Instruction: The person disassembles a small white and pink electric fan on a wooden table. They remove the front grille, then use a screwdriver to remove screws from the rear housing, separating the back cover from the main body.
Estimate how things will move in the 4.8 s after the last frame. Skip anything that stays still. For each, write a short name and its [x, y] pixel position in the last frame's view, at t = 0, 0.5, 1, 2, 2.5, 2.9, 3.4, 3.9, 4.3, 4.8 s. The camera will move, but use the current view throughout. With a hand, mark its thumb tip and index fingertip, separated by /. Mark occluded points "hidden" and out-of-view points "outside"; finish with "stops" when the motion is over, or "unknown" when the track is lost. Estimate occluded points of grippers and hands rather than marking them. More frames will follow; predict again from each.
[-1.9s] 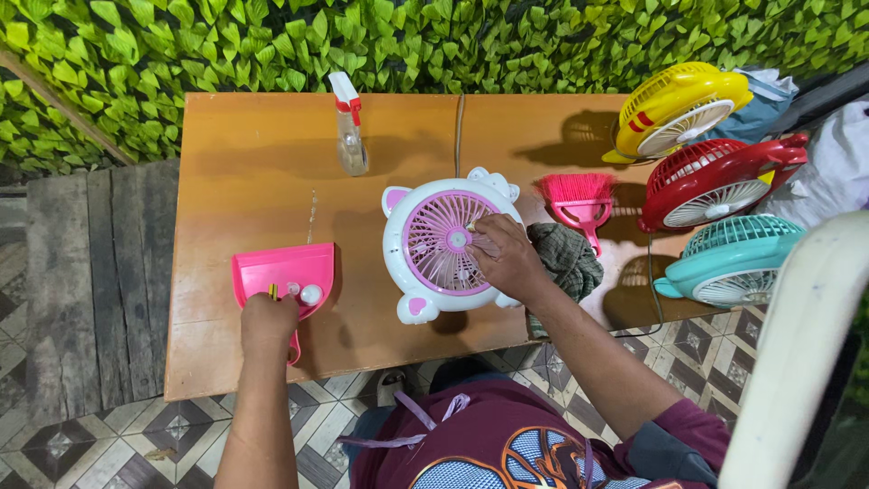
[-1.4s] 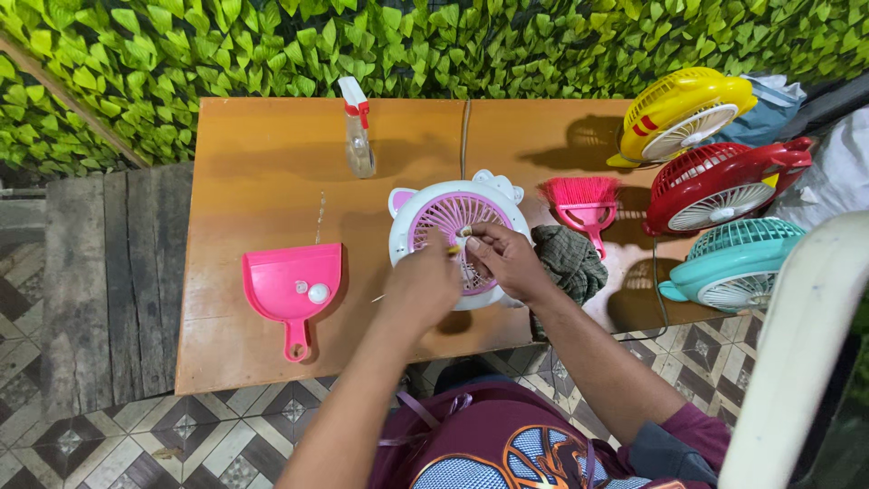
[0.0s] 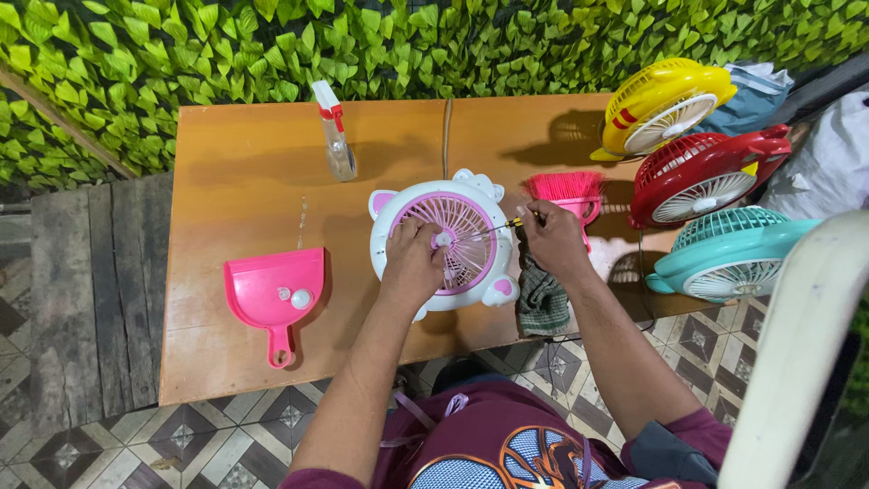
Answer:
round pink fan grille: [444, 242] [444, 242] [444, 242] [444, 242] [444, 242] [444, 242] [440, 238] [369, 256] [325, 285] [338, 279]
yellow and black screwdriver: [505, 225] [499, 233] [504, 228] [543, 234] [502, 243] [515, 236] [504, 236] [543, 229] hidden hidden
small white plastic ring: [443, 239] [435, 235] [378, 257] [263, 299] stops
left hand: [445, 253]/[439, 231] [442, 240]/[429, 226] [273, 298]/[255, 294] [409, 259]/[381, 235] [411, 266]/[386, 241] [414, 269]/[389, 243] [419, 268]/[386, 242] [322, 291]/[316, 281] [284, 315]/[279, 308] [304, 305]/[294, 297]
right hand: [521, 210]/[526, 213] [515, 220]/[511, 229] [517, 216]/[510, 227] [552, 215]/[540, 217] [498, 243]/[502, 223] [510, 238]/[507, 236] [487, 243]/[489, 240] [530, 227]/[533, 224] [510, 257]/[517, 230] [535, 222]/[537, 221]

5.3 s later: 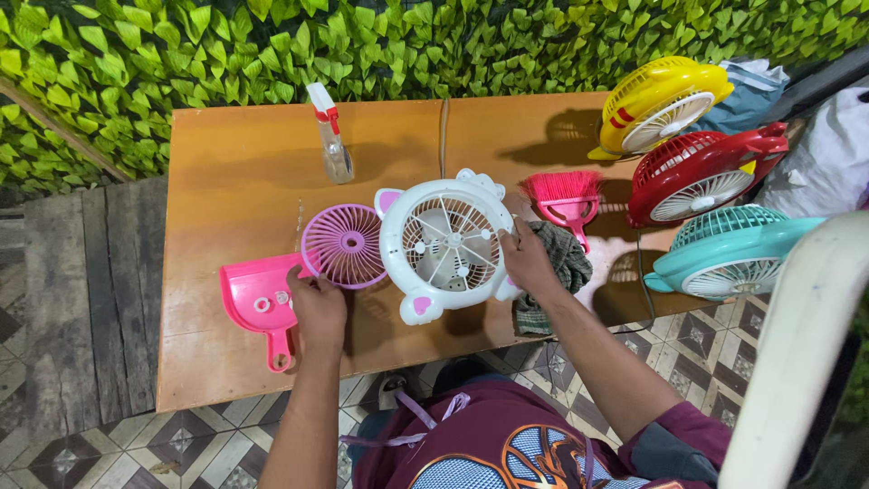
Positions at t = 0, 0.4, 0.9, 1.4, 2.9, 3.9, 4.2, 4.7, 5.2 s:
white cat-shaped fan body: [447, 244] [449, 243] [447, 242] [442, 240] [431, 217] [441, 232] [443, 234] stops
round pink fan grille: [348, 246] [354, 224] stops
yellow and black screwdriver: hidden hidden hidden hidden hidden [546, 241] [556, 191] [501, 193] [497, 194]
clear spray bottle with red and white nozzle: [331, 137] [331, 137] [331, 137] [322, 130] [203, 146] [215, 146] stops
left hand: [321, 277]/[299, 266] [325, 247]/[315, 241] [335, 250]/[310, 241] [352, 156]/[290, 142] [227, 180]/[195, 174] [410, 277]/[402, 270] [411, 282]/[403, 271] [406, 281]/[393, 266] [404, 284]/[390, 267]
right hand: [504, 235]/[515, 222] [505, 229]/[511, 220] [505, 227]/[516, 213] [499, 229]/[507, 214] [489, 207]/[498, 192] [541, 244]/[541, 251] [550, 194]/[542, 192] [489, 195]/[480, 209] [482, 200]/[478, 208]

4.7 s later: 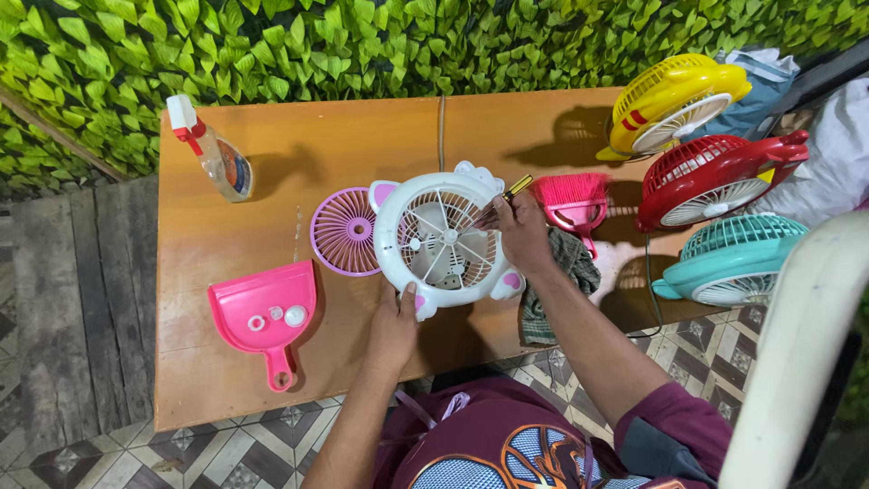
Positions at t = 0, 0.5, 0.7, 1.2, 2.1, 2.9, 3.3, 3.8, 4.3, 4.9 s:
yellow and black screwdriver: [508, 196] [504, 197] [486, 204] [482, 210] [504, 203] [483, 209] hidden hidden hidden [494, 192]
left hand: [411, 286]/[397, 269] [409, 289]/[395, 270] [411, 286]/[398, 269] [481, 223]/[481, 182] [511, 211]/[495, 197] [488, 210]/[478, 200] [491, 211]/[505, 188] [506, 202]/[482, 199] [506, 208]/[479, 194] [496, 199]/[483, 189]
right hand: [495, 198]/[486, 211] [489, 203]/[484, 210] [479, 215]/[476, 212] [476, 236]/[468, 234] [477, 247]/[472, 219] [472, 249]/[462, 224] [467, 246]/[459, 219] [470, 246]/[463, 222] stops

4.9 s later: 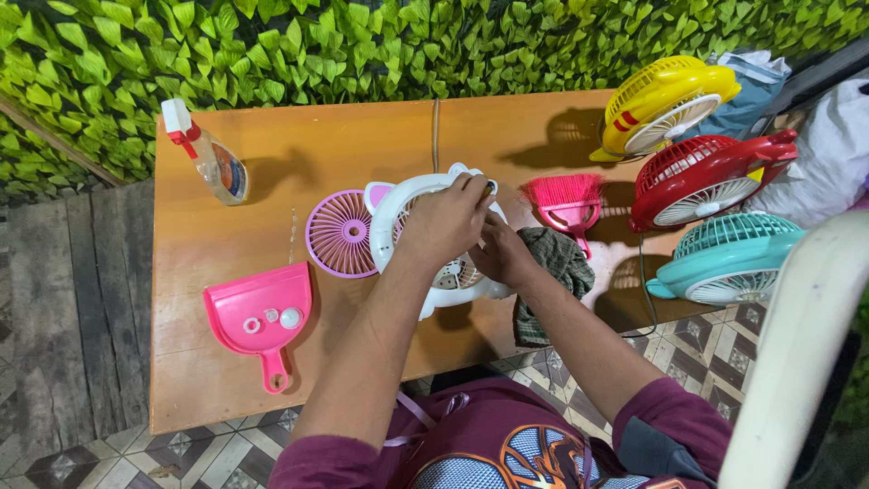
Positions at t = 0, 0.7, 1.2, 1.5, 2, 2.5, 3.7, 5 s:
yellow and black screwdriver: [487, 193] [434, 200] [452, 209] [456, 203] [449, 200] [460, 198] [457, 201] [413, 206]
left hand: [488, 200]/[476, 190] [438, 202]/[427, 184] [461, 212]/[447, 198] [460, 211]/[457, 190] [454, 208]/[438, 193] [459, 208]/[457, 189] [477, 208]/[456, 196] [424, 203]/[419, 198]
right hand: [470, 243]/[459, 223] [450, 226]/[451, 221] [447, 239]/[442, 223] [446, 240]/[441, 218] [450, 234]/[438, 223] [456, 232]/[443, 222] [456, 237]/[441, 223] [456, 236]/[455, 220]

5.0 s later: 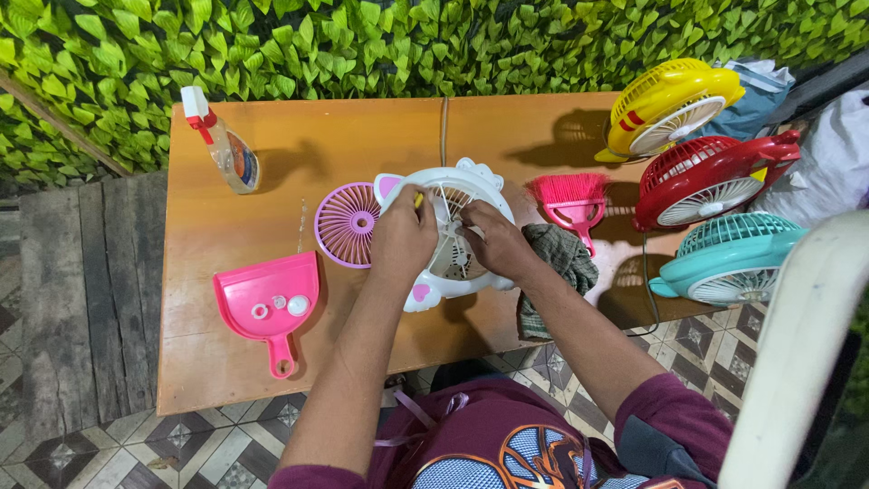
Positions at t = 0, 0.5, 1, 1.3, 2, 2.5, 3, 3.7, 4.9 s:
white cat-shaped fan body: [445, 232] [445, 233] [446, 231] [447, 229] [451, 222] [453, 221] [452, 221] [437, 226] [459, 203]
yellow and black screwdriver: [420, 202] [440, 234] [416, 244] [405, 241] [271, 280] [255, 325] [261, 299] [373, 270] [388, 283]
small white plastic gear piece: hidden [452, 227] [450, 224] [424, 227] [280, 259] [274, 284] [268, 286] [259, 289] [259, 289]
left hand: [430, 200]/[426, 195] [440, 237]/[440, 225] [436, 239]/[434, 219] [417, 241]/[415, 220] [281, 268]/[272, 259] [276, 292]/[264, 290] [276, 285]/[255, 281] [394, 255]/[395, 254] [390, 215]/[410, 224]
right hand: [460, 234]/[460, 218] [460, 232]/[459, 216] [454, 229]/[454, 212] [431, 235]/[431, 217] [482, 204]/[483, 194] [515, 214]/[522, 205] [531, 213]/[531, 208] [502, 225]/[485, 227] [500, 253]/[511, 205]

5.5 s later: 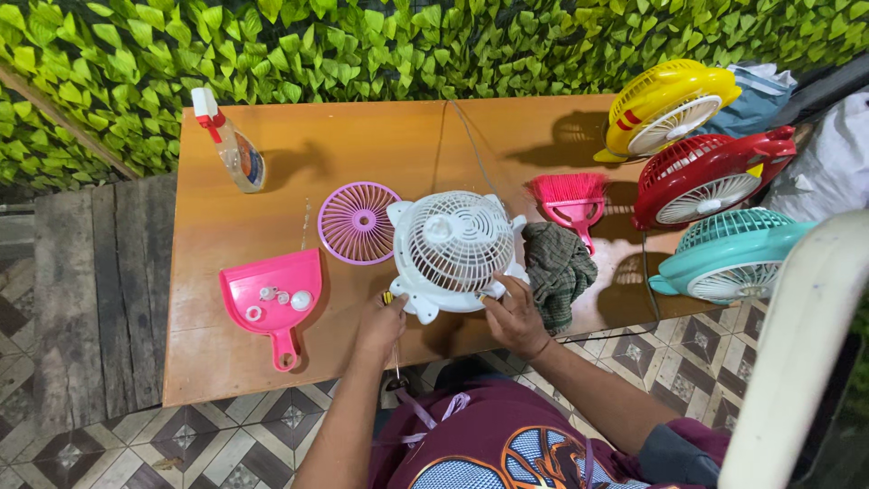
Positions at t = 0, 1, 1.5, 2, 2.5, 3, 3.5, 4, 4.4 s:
white cat-shaped fan body: [455, 250] [441, 224] stops
yellow and black screwdriver: [391, 310] [365, 283] [445, 286] [530, 230] [528, 232] [520, 237] [514, 242] stops
left hand: [406, 295]/[408, 298] [378, 266]/[382, 274] [453, 270]/[451, 271] [409, 275]/[407, 273] [407, 278]/[407, 279] stops
right hand: [491, 307]/[484, 297] [500, 264]/[504, 248] [456, 300]/[450, 287] [527, 234]/[528, 231] [524, 235]/[525, 236] [515, 245]/[519, 233] [523, 240]/[530, 238] [528, 242]/[532, 239] [522, 240]/[524, 235]

